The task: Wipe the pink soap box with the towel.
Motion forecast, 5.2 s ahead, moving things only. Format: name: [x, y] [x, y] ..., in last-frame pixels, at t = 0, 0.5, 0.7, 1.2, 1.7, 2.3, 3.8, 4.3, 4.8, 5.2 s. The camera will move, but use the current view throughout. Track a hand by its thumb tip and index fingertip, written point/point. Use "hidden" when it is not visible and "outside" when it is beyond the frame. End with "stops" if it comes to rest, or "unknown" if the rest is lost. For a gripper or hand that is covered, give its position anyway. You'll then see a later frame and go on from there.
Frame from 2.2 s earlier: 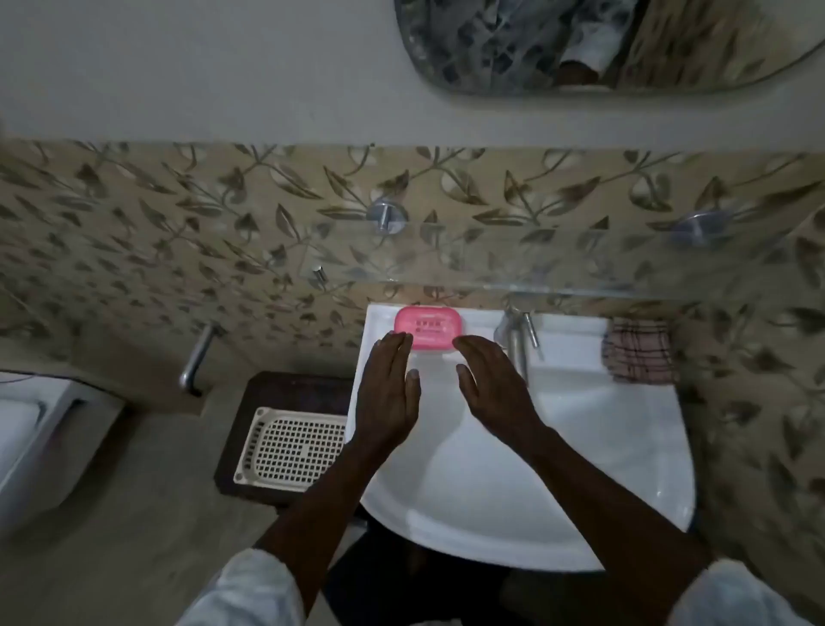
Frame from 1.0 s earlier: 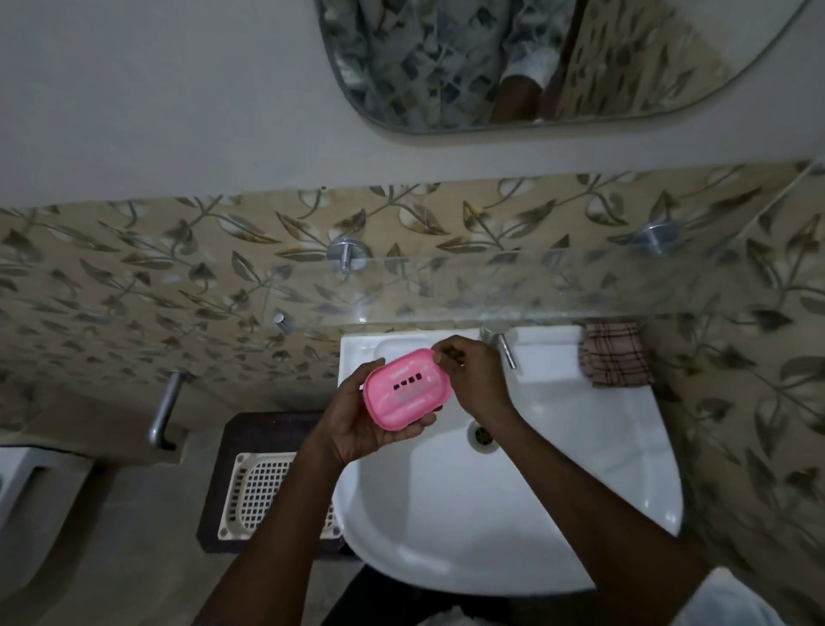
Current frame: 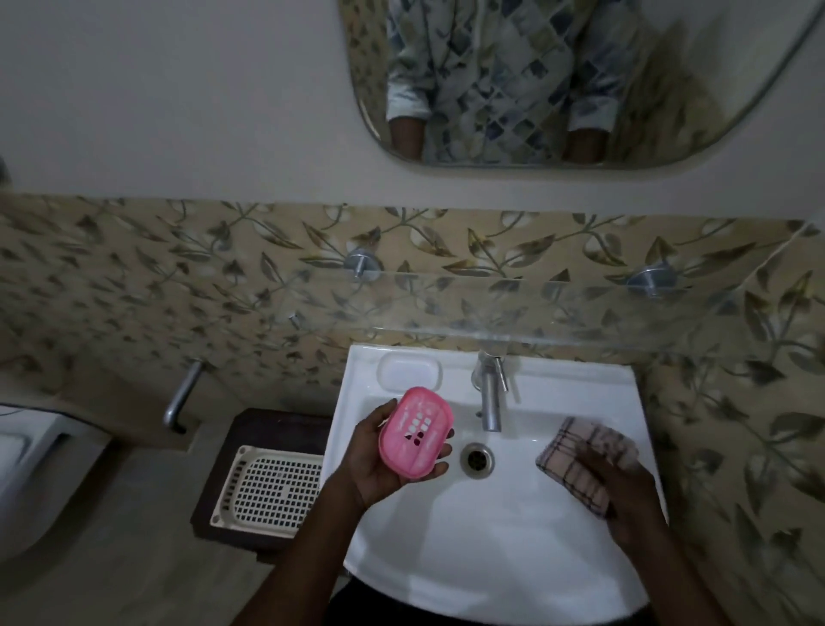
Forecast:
pink soap box: [415, 432] [401, 438] [397, 431] [417, 474] [402, 481] [416, 452] [420, 422] [427, 414] [421, 393] [418, 403]
pink checked towel: [583, 461] [443, 421] [392, 435] [423, 446] [404, 460] [428, 426] [455, 454] [452, 423] [417, 438] [459, 400]
left hand: [407, 405]/[447, 427] [397, 402]/[437, 431] [403, 400]/[432, 416] [432, 422]/[456, 435] [416, 430]/[443, 445] [415, 410]/[445, 422] [400, 395]/[434, 400] [403, 385]/[437, 393] [399, 375]/[440, 391] [398, 375]/[435, 380]
right hand: [573, 452]/[584, 438] [445, 439]/[434, 410] [415, 439]/[403, 420] [429, 452]/[412, 436] [423, 453]/[409, 440] [429, 436]/[413, 421] [432, 431]/[450, 424] [433, 419]/[449, 417] [437, 443]/[424, 422] [456, 411]/[457, 396]

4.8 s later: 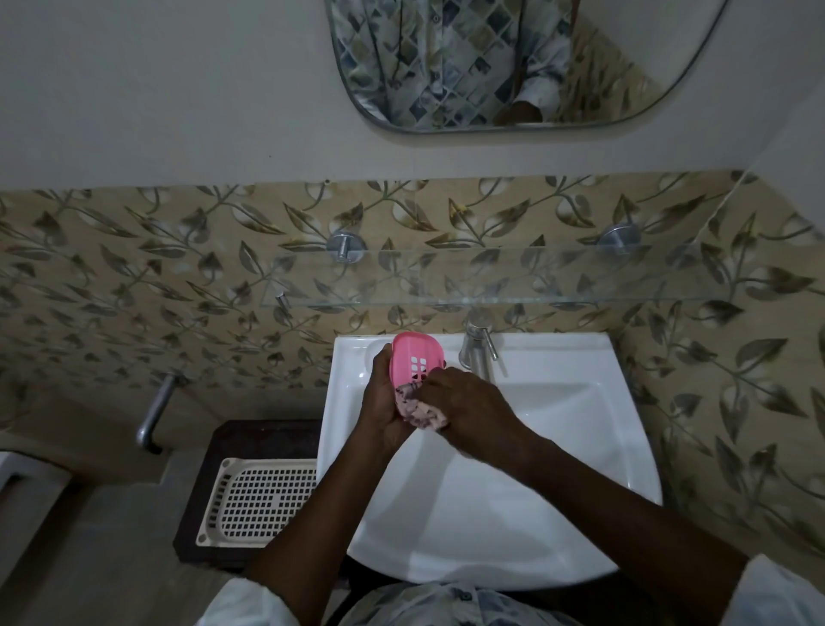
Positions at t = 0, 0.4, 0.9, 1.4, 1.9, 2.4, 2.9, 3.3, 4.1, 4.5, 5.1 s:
pink soap box: [416, 367] [415, 377] [406, 379] [417, 401] [421, 394] [424, 376] [410, 381] [425, 421] [424, 417] [426, 409] [417, 373]
pink checked towel: [419, 407] [456, 365] [493, 374] [437, 394] [425, 403] [416, 413] [498, 386] [444, 384] [445, 407] [444, 383] [449, 386]
left hand: [393, 352]/[434, 364] [393, 350]/[428, 355] [388, 350]/[435, 362] [410, 365]/[449, 384] [416, 363]/[453, 385] [416, 360]/[452, 381] [404, 347]/[434, 364] [430, 349]/[465, 360] [448, 369]/[475, 388] [429, 367]/[458, 382] [411, 336]/[441, 349]
right hand: [439, 411]/[423, 392] [454, 377]/[454, 363] [490, 364]/[481, 348] [448, 403]/[429, 378] [444, 414]/[414, 386] [441, 415]/[414, 396] [515, 376]/[507, 367] [447, 430]/[445, 354] [456, 417]/[432, 399] [445, 387]/[421, 378] [458, 400]/[442, 374]

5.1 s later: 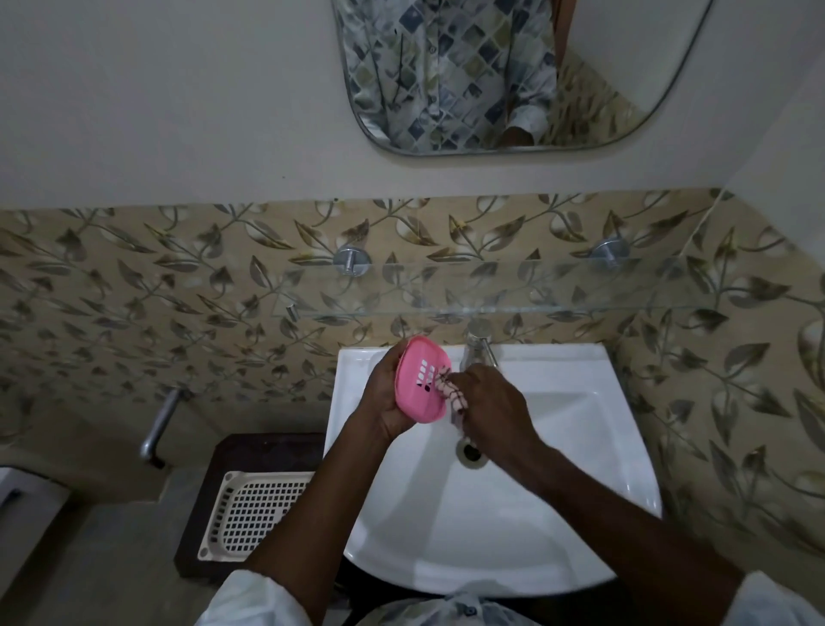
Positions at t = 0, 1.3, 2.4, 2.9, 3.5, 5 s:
pink soap box: [420, 379] [414, 376] [403, 382] [401, 409] [414, 422] [433, 405]
pink checked towel: [451, 391] [452, 392] [477, 376] [424, 424] [433, 420] [464, 376]
left hand: [414, 343]/[443, 356] [407, 345]/[436, 356] [406, 355]/[434, 369] [427, 368]/[441, 388] [435, 378]/[456, 401] [435, 363]/[461, 376]
right hand: [460, 405]/[444, 380] [466, 393]/[447, 376] [464, 356]/[458, 354] [411, 401]/[396, 397] [432, 416]/[412, 399] [448, 358]/[457, 353]

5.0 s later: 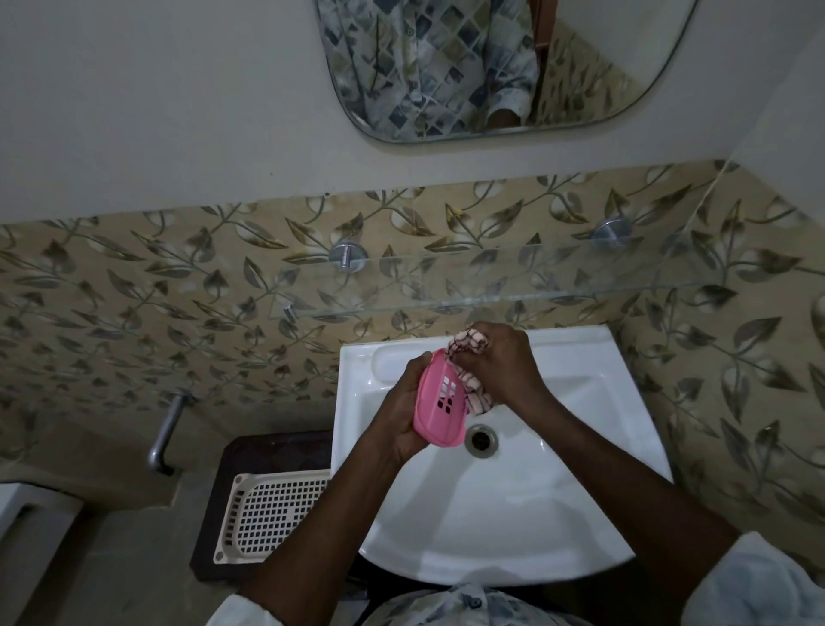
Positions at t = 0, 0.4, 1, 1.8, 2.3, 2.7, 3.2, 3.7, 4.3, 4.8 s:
pink soap box: [441, 399] [439, 380] [437, 372] [439, 380] [418, 391] [428, 403] [417, 397] [432, 383] [418, 408] [425, 399]
pink checked towel: [470, 368] [489, 372] [488, 387] [469, 429] [507, 383] [440, 400] [495, 397] [433, 429] [431, 406] [434, 385]
left hand: [440, 357]/[467, 368] [428, 346]/[452, 357] [423, 337]/[449, 349] [433, 343]/[459, 365] [412, 353]/[437, 373] [431, 366]/[458, 375] [409, 359]/[433, 376] [426, 368]/[464, 394] [437, 364]/[459, 377] [425, 361]/[453, 369]
right hand: [453, 350]/[462, 345] [468, 349]/[476, 348] [465, 377]/[471, 368] [469, 408]/[453, 407] [509, 357]/[499, 360] [461, 433]/[440, 393] [512, 400]/[482, 379] [457, 446]/[429, 393] [452, 414]/[410, 393] [446, 393]/[438, 367]

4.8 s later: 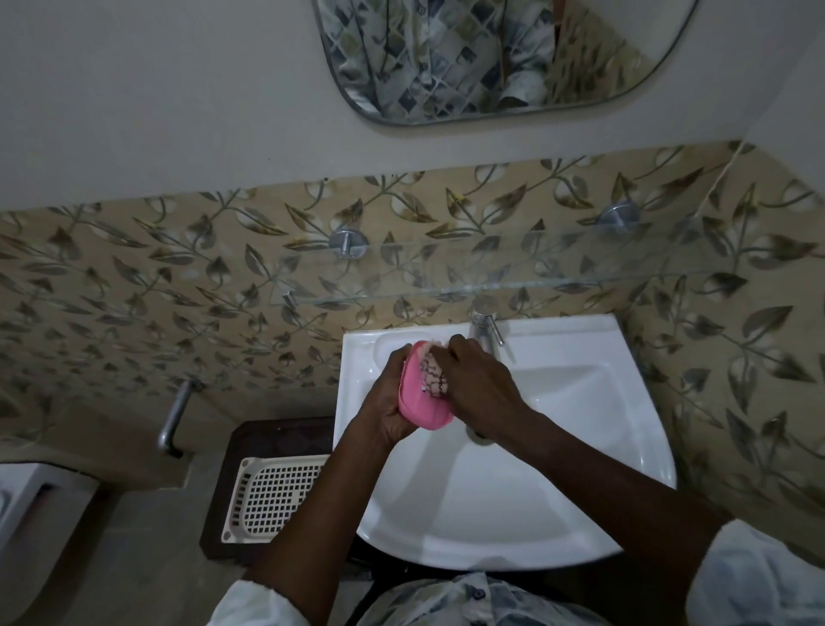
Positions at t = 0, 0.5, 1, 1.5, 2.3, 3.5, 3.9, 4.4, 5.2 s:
pink soap box: [424, 387] [417, 353] [413, 373] [413, 375] [408, 366] [429, 348] [402, 352] [398, 367] [412, 374]
pink checked towel: [433, 373] [415, 385] [471, 343] [443, 371] [447, 379] [471, 402] [465, 395] [481, 363] [441, 393]
left hand: [424, 349]/[452, 358] [407, 341]/[436, 357] [393, 342]/[431, 349] [407, 339]/[434, 353] [394, 343]/[429, 344] [412, 330]/[397, 330] [388, 328]/[416, 339] [392, 341]/[427, 356] [410, 346]/[438, 360]
right hand: [444, 381]/[437, 355] [421, 401]/[415, 373] [482, 338]/[467, 321] [469, 372]/[437, 359] [473, 382]/[440, 366] [456, 370]/[461, 369] [446, 369]/[451, 367] [471, 354]/[469, 335] [448, 396]/[428, 387]

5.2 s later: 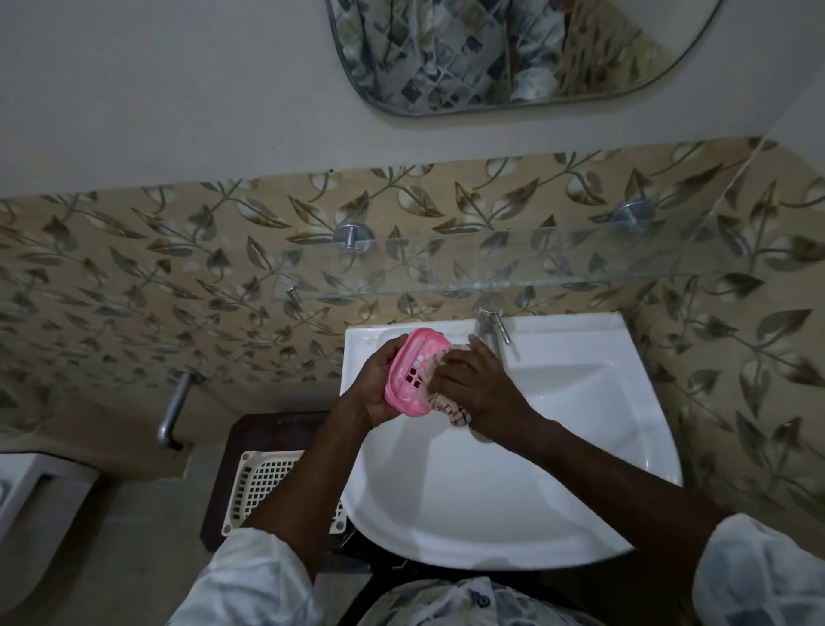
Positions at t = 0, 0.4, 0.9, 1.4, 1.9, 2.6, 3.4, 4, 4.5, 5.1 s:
pink soap box: [416, 372] [418, 380] [420, 360] [420, 357] [418, 355] [412, 354] [429, 367] [440, 361] [441, 353] [441, 363]
pink checked towel: [446, 392] [457, 384] [442, 389] [449, 400] [442, 388] [445, 385] [470, 379] [448, 411] [448, 378] [486, 340]
left hand: [415, 344]/[443, 358] [419, 346]/[446, 359] [400, 335]/[435, 342] [395, 334]/[432, 336] [393, 336]/[431, 341] [380, 324]/[449, 345] [431, 338]/[460, 354] [437, 336]/[460, 351] stops
right hand: [453, 395]/[433, 386] [458, 388]/[437, 382] [450, 404]/[430, 381] [450, 401]/[430, 382] [453, 398]/[433, 379] [448, 395]/[439, 372] [455, 389]/[447, 378] [481, 404]/[455, 389] [465, 395]/[449, 374] [485, 351]/[473, 353]

